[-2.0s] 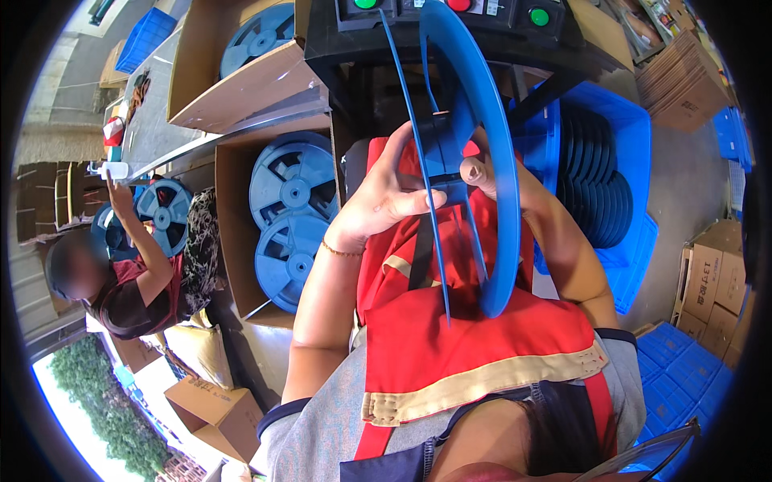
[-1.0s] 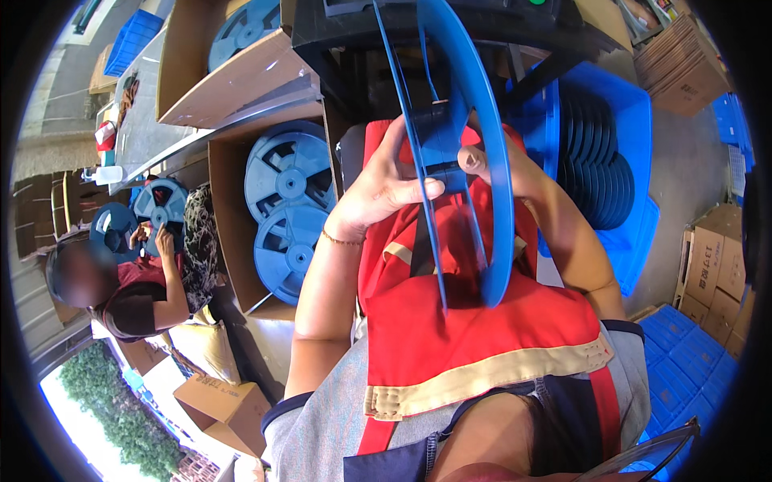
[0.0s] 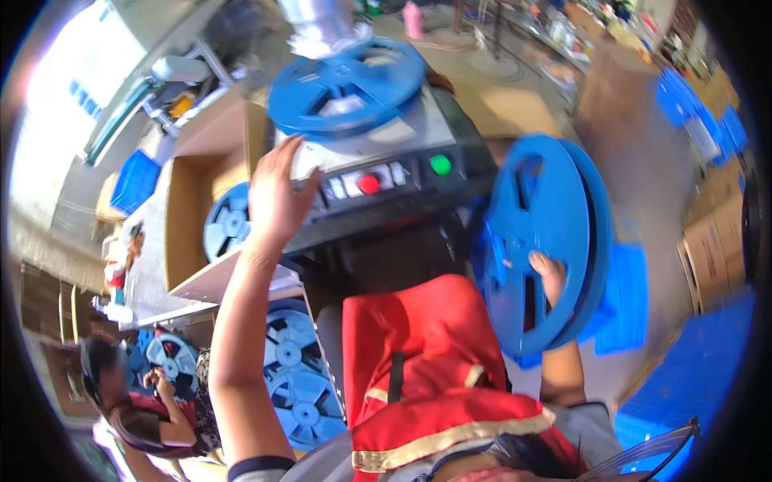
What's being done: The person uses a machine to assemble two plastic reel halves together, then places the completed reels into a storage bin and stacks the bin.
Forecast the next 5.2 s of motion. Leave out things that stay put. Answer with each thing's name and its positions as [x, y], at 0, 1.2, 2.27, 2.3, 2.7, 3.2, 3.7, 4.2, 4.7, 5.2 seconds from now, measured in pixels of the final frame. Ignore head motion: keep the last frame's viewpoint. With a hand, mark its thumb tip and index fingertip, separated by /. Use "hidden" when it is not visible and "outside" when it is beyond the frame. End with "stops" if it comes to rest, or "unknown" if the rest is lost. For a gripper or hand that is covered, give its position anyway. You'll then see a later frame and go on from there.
blue plastic reel: [346, 87] [317, 356] [345, 306] [345, 306] [353, 321] [368, 308] [335, 344] [558, 264] [572, 247] [586, 233]
blue plastic reel: [545, 245] [345, 95] [339, 105] stops
left hand: [313, 174]/[299, 139] [281, 350]/[277, 339] [311, 243]/[319, 227] [312, 243]/[318, 226] [326, 299]/[333, 295] [316, 351]/[322, 338] [282, 340]/[253, 329] [314, 363]/[300, 355] [351, 341]/[349, 335] [366, 358]/[363, 354]
right hand: [528, 258]/[517, 255] [344, 108]/[339, 65] [421, 201]/[430, 163] [423, 210]/[435, 170] [395, 278]/[380, 272] [422, 263]/[411, 269] [391, 409]/[353, 398] [600, 310]/[600, 307] [590, 306]/[582, 301] [608, 289]/[613, 276]

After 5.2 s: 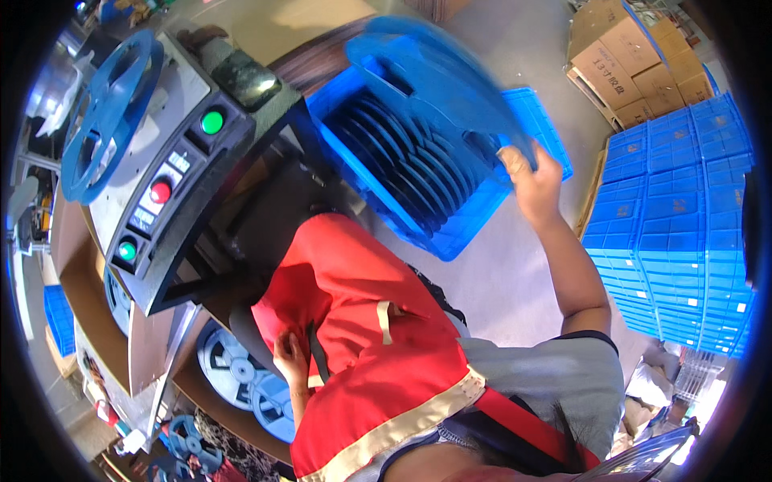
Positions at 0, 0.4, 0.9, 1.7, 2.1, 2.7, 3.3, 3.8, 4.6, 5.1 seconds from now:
blue plastic reel: [440, 94] [443, 140] [447, 99] hidden hidden hidden hidden hidden hidden hidden
blue plastic reel half: [280, 407] [280, 407] [280, 407] [280, 407] [278, 419] [277, 413] outside [209, 428] [253, 376] [264, 385]
blue plastic reel half: [236, 364] [236, 364] [236, 364] [236, 364] [236, 364] [239, 362] [220, 323] [284, 334] [280, 290] [254, 309]
left hand: [291, 335]/[288, 332] [291, 338]/[288, 334] [292, 342]/[288, 338] [297, 385]/[296, 388] [277, 414]/[266, 426] [259, 396]/[257, 397] [260, 475]/[249, 471] [211, 336]/[191, 334] [266, 340]/[257, 341] [287, 347]/[263, 344]
right hand: [498, 153]/[498, 134] [517, 139]/[508, 140] [463, 90]/[465, 90] [464, 201]/[462, 197] [450, 173]/[447, 164] [390, 198]/[387, 187] [250, 375]/[201, 347] [270, 336]/[237, 305] [296, 316]/[261, 289] [267, 348]/[216, 306]

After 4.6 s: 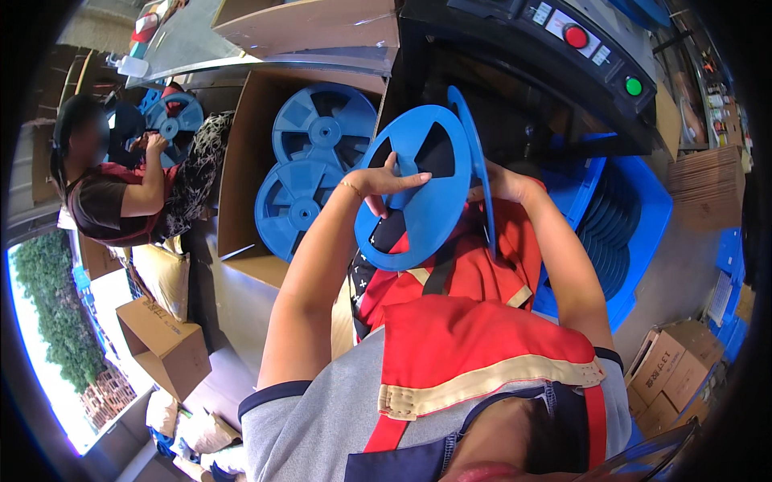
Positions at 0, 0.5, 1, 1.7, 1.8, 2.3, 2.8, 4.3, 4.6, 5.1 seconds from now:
blue plastic reel: [639, 10] hidden hidden hidden hidden hidden hidden outside [465, 82] [463, 115]
blue plastic reel half: [414, 187] [419, 204] [484, 183] [457, 171] [460, 173] [452, 176] [447, 179] [670, 209] [666, 106] outside
blue plastic reel half: [474, 169] [498, 165] [516, 177] [493, 180] [494, 182] [489, 186] [487, 187] [680, 220] [676, 109] outside
left hand: [432, 177]/[388, 157] [439, 206]/[398, 167] [509, 229]/[489, 106] [519, 232]/[493, 121] [517, 229]/[494, 123] [506, 235]/[494, 133] [494, 238]/[482, 136] unknown
right hand: [467, 200]/[463, 147] [478, 199]/[488, 119] [494, 223]/[508, 115] [482, 226]/[501, 124] [481, 226]/[500, 125] [485, 229]/[500, 125] [479, 233]/[498, 132] [658, 222]/[698, 215] [657, 119]/[688, 89] outside

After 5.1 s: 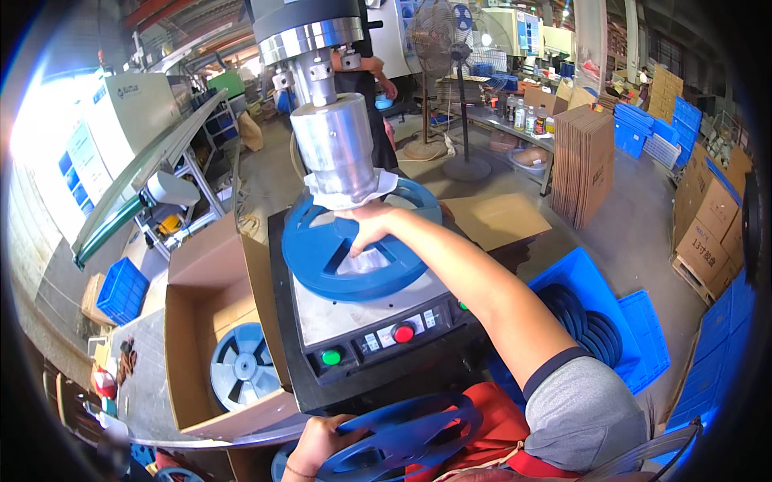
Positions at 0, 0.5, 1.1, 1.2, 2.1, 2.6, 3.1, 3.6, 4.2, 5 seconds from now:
blue plastic reel: [386, 440] [400, 427] [411, 441] [414, 459] [593, 303] hidden hidden hidden hidden hidden
blue plastic reel half: [315, 476] [315, 476] [315, 476] [315, 476] [315, 476] [315, 476] [315, 476] [314, 480] outside [516, 394]
left hand: [367, 432]/[361, 422] [338, 394]/[343, 375] [415, 441]/[409, 438] [443, 452]/[439, 443] outside outside outside outside outside outside/[324, 480]
right hand: [357, 256]/[336, 211] [421, 294]/[430, 256] [465, 458]/[437, 414] [471, 470]/[454, 433] [611, 291]/[615, 290] [580, 360]/[581, 354] [586, 375]/[586, 371] [572, 378]/[572, 372] [417, 436]/[405, 430] [524, 347]/[527, 327]

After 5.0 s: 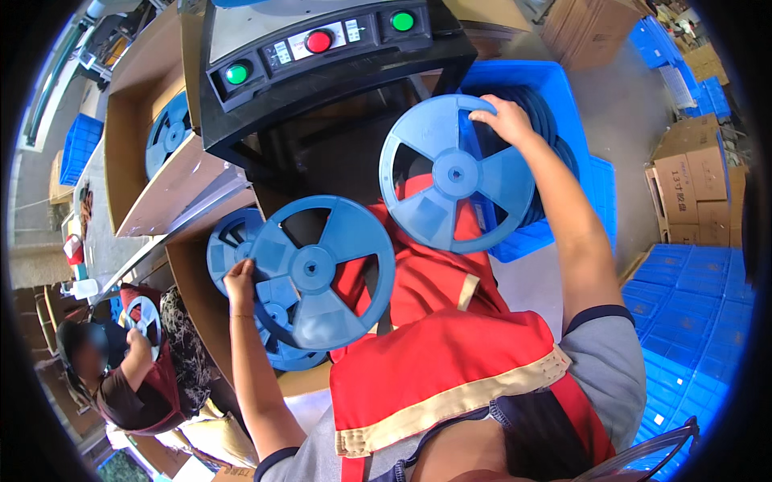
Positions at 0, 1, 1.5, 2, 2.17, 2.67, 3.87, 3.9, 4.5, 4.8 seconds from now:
blue plastic reel half: hidden hidden hidden hidden hidden hidden outside [270, 6] [283, 203] [295, 166]
blue plastic reel half: hidden hidden hidden hidden hidden hidden outside outside [277, 167] [285, 146]
blue plastic reel half: [318, 271] [326, 252] [336, 214] [362, 203] [348, 205] [340, 205] [493, 16] [487, 13] outside outside
blue plastic reel half: [456, 174] [453, 182] [495, 152] [414, 186] [399, 191] [389, 194] [515, 9] [507, 5] outside outside
left hand: [250, 261]/[248, 259] [340, 273]/[303, 228] [372, 230]/[350, 165] [408, 233]/[366, 147] [406, 229]/[367, 147] [404, 227]/[373, 155] [158, 23]/[154, 8] [135, 54]/[128, 41] [244, 178]/[247, 155] [258, 140]/[257, 110]
right hand: [472, 113]/[479, 96] [433, 183]/[463, 151] [471, 192]/[467, 110] [415, 236]/[386, 127] [410, 235]/[382, 134] [408, 239]/[382, 136] [504, 35]/outside [502, 30]/outside outside outside

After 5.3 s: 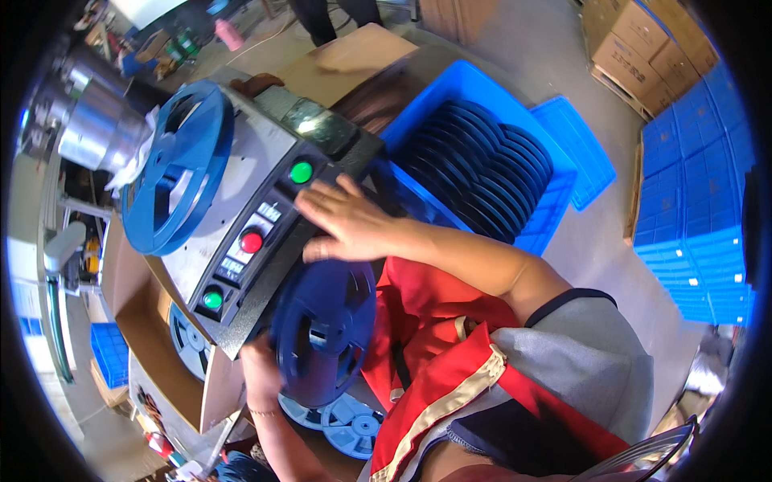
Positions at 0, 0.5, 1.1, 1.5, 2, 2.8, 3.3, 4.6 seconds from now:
blue plastic reel half: [326, 331] [495, 160] [489, 114] hidden hidden hidden hidden hidden
blue plastic reel half: [311, 325] [504, 147] [492, 107] hidden hidden hidden hidden hidden
blue plastic reel half: [359, 428] [359, 428] [359, 428] [359, 428] [369, 421] [344, 466] [355, 445] [363, 386]
blue plastic reel half: [313, 390] [313, 390] [313, 390] [313, 390] [313, 390] [277, 436] [260, 386] [438, 269]
left hand: [292, 344]/[285, 332] [444, 250]/[414, 181] [359, 441]/[361, 441] [379, 427]/[379, 430] [341, 426]/[330, 432] [306, 478]/[310, 478] [283, 458]/[287, 456] [311, 414]/[312, 408]
right hand: [312, 259]/[301, 202] [538, 147]/[533, 150] [509, 97]/[509, 101] [515, 136]/[513, 140] [531, 196]/[530, 196] [434, 244]/[430, 239] [297, 343]/[286, 351] [489, 274]/[487, 241]

